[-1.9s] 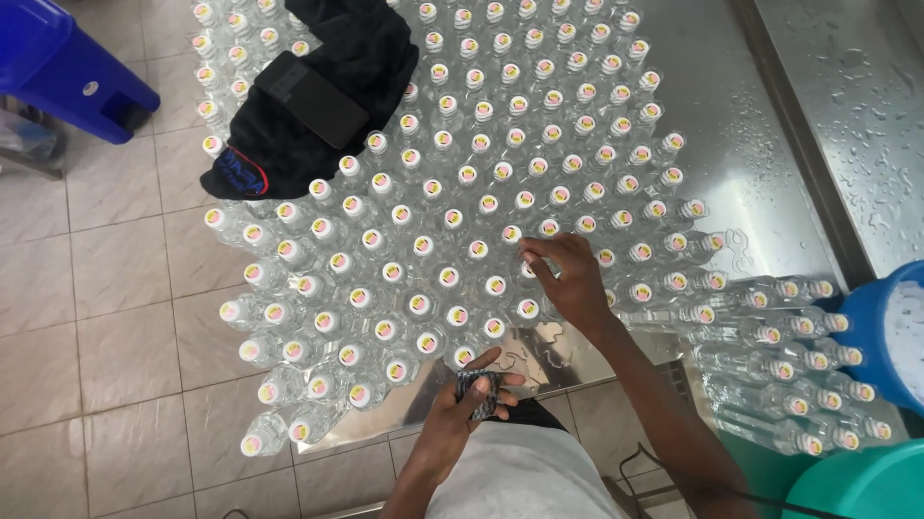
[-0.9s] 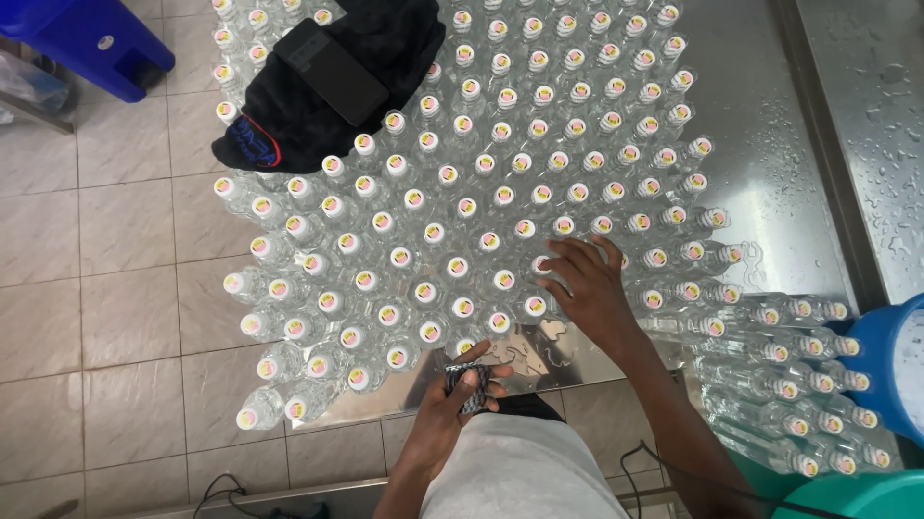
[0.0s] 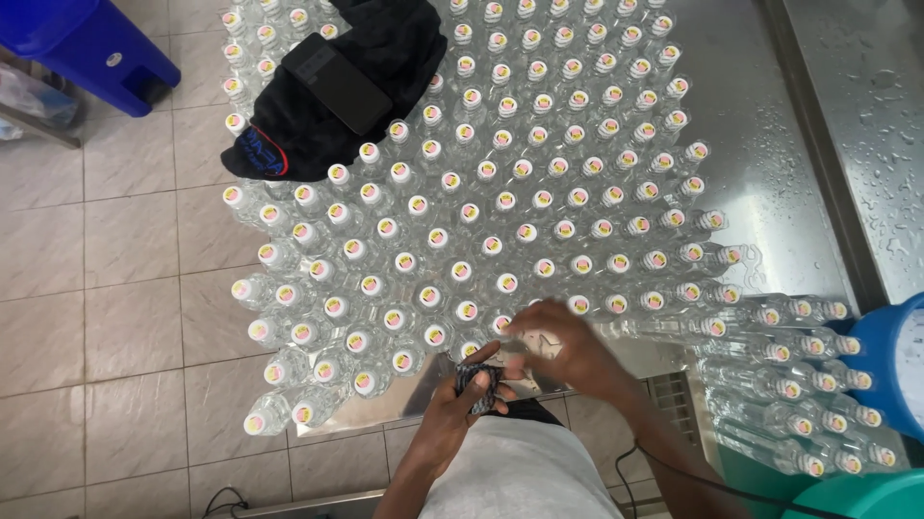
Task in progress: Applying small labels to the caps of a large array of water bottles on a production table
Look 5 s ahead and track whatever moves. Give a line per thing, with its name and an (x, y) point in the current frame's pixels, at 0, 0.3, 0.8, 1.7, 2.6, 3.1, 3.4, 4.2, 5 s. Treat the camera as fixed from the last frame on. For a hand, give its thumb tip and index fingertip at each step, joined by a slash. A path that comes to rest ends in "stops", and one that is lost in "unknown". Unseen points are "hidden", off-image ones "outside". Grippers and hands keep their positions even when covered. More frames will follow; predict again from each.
stack of black-and-white printed cap seals: (476, 386) (482, 390) (465, 390) (466, 387) (525, 393) (521, 388) (527, 385) (555, 388) (409, 446)
left hand: (486, 374)/(496, 346) (497, 378)/(514, 373) (473, 373)/(486, 345) (472, 372)/(484, 344) (540, 382)/(558, 363) (536, 371)/(541, 351) (541, 368)/(544, 345) (569, 380)/(582, 390) (421, 434)/(449, 400)
right hand: (511, 360)/(503, 334) (500, 374)/(488, 361) (513, 278)/(505, 262) (512, 298)/(499, 277) (557, 367)/(548, 354) (584, 313)/(579, 295) (579, 319)/(584, 312) (567, 397)/(554, 371) (536, 300)/(537, 284)

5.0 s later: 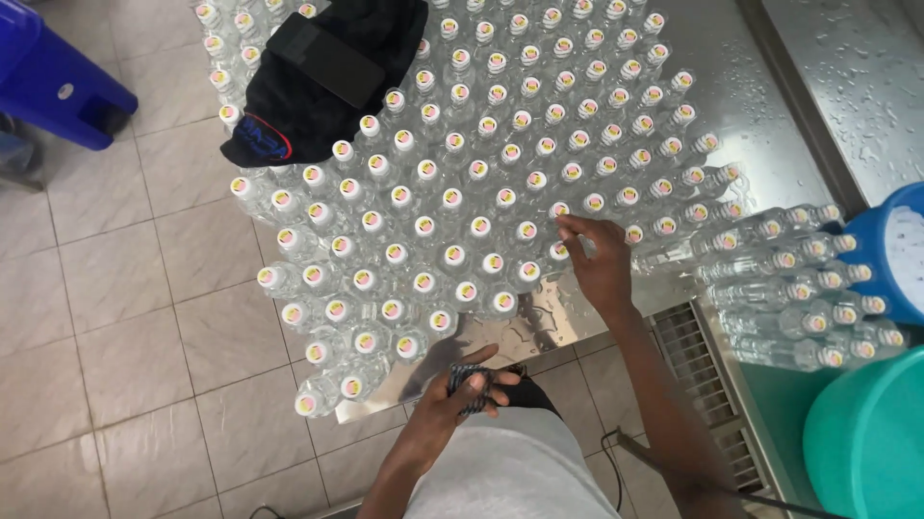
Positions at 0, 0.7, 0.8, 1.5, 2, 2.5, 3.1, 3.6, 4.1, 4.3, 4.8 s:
stack of black-and-white printed cap seals: (469, 388) (451, 398) (462, 399) (482, 381) (506, 377) (505, 380) (480, 381) (468, 398) (466, 391) (468, 386) (475, 380)
clear plastic cap seal: (559, 232) (562, 247) (562, 247) (561, 248) (556, 248) (556, 250) hidden hidden hidden hidden hidden
clear plastic cap seal: hidden hidden hidden hidden hidden hidden hidden (505, 348) (531, 269) stops
left hand: (482, 371)/(496, 343) (460, 383)/(476, 351) (470, 381)/(485, 350) (489, 367)/(497, 337) (515, 362)/(518, 332) (511, 362)/(515, 330) (490, 369)/(503, 357) (482, 387)/(502, 363) (476, 378)/(488, 345) (479, 373)/(490, 342) (485, 369)/(498, 336)
right hand: (563, 234)/(560, 220) (575, 257)/(567, 240) (577, 257)/(567, 239) (571, 261)/(558, 248) (563, 264)/(549, 246) (563, 263)/(543, 249) (490, 383)/(472, 359) (512, 342)/(502, 335) (535, 270)/(530, 258) (529, 281)/(532, 274) (532, 283)/(521, 264)

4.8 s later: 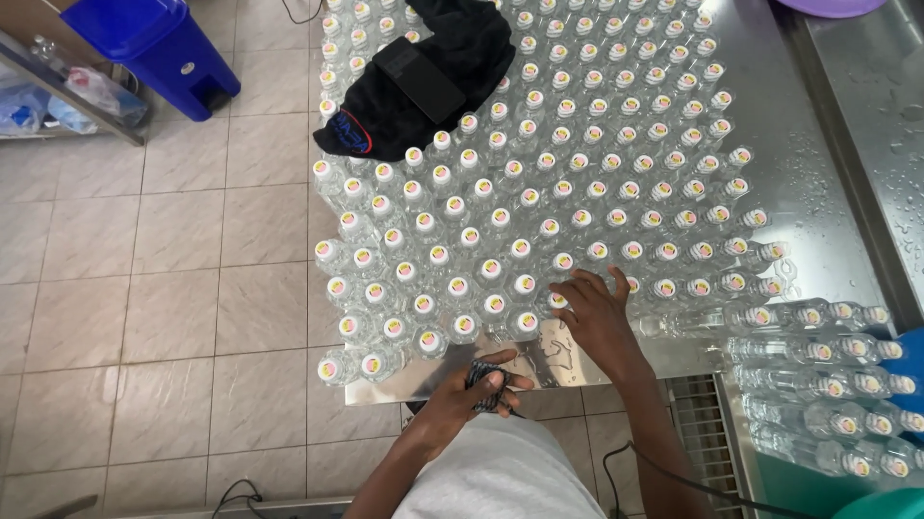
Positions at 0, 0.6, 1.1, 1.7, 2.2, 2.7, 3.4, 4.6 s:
stack of black-and-white printed cap seals: (487, 386) (486, 392) (485, 393) (460, 382) (457, 383) (456, 389) (445, 388) (437, 381)
clear plastic cap seal: hidden hidden hidden (612, 282) (575, 281) (526, 278) (525, 285) hidden
left hand: (499, 376)/(516, 352) (496, 377)/(516, 389) (500, 385)/(518, 386) (473, 371)/(490, 344) (469, 370)/(486, 345) (466, 375)/(484, 350) (456, 375)/(475, 348) (445, 371)/(468, 347)
right hand: (558, 314)/(551, 294) (500, 389)/(489, 365) (502, 381)/(499, 368) (618, 290)/(617, 273) (588, 288)/(580, 273) (540, 279)/(524, 265) (528, 296)/(526, 290) (463, 380)/(453, 344)

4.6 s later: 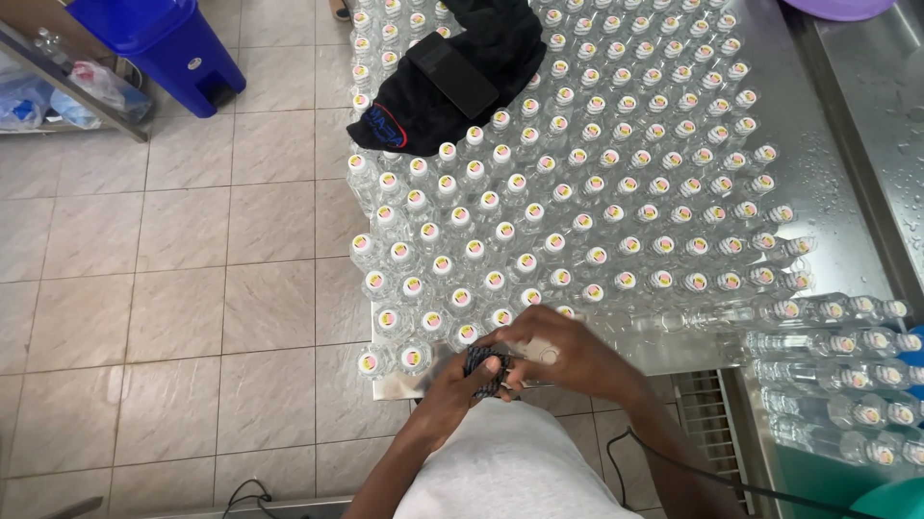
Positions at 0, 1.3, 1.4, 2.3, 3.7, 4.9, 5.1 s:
stack of black-and-white printed cap seals: (487, 371) (441, 377) (451, 376) (457, 366) (459, 365) (432, 373) (438, 373)
clear plastic cap seal: hidden hidden hidden hidden (497, 323) (536, 209) (536, 208)
left hand: (498, 360)/(513, 338) (451, 361)/(474, 341) (460, 360)/(480, 338) (466, 350)/(480, 325) (468, 348)/(485, 325) (437, 351)/(452, 329) (444, 351)/(459, 329)
right hand: (512, 369)/(500, 334) (576, 234)/(570, 223) (564, 235)/(557, 225) (560, 255)/(553, 233) (507, 317)/(495, 310) (538, 216)/(546, 207) (536, 222)/(533, 195)

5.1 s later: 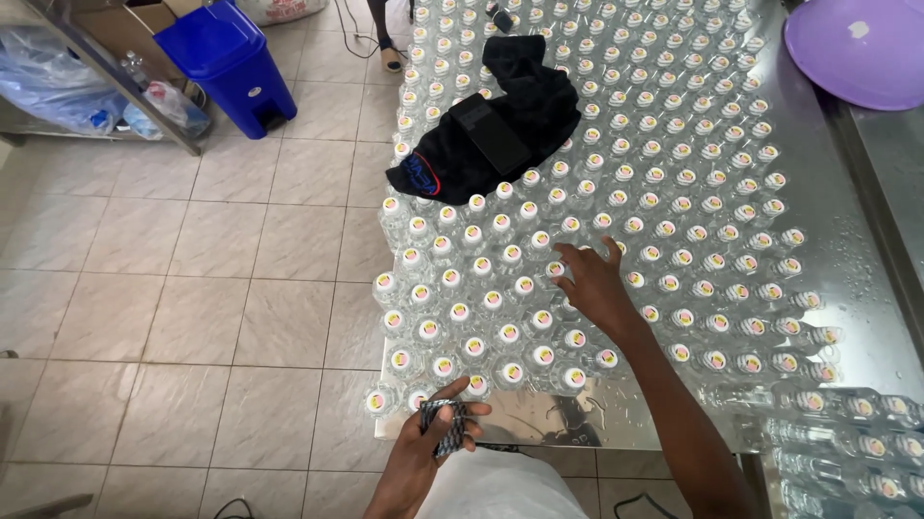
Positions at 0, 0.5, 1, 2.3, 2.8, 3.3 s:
stack of black-and-white printed cap seals: (442, 425) (449, 429) (379, 419) (286, 252) (331, 200) (358, 90)
left hand: (450, 405)/(468, 382) (456, 409)/(472, 384) (382, 396)/(416, 375) (289, 256)/(310, 288) (340, 195)/(367, 236) (371, 80)/(390, 113)
right hand: (555, 281)/(554, 255) (561, 281)/(546, 267) (559, 286)/(542, 267) (306, 281)/(320, 268) (350, 235)/(368, 228) (406, 132)/(436, 122)

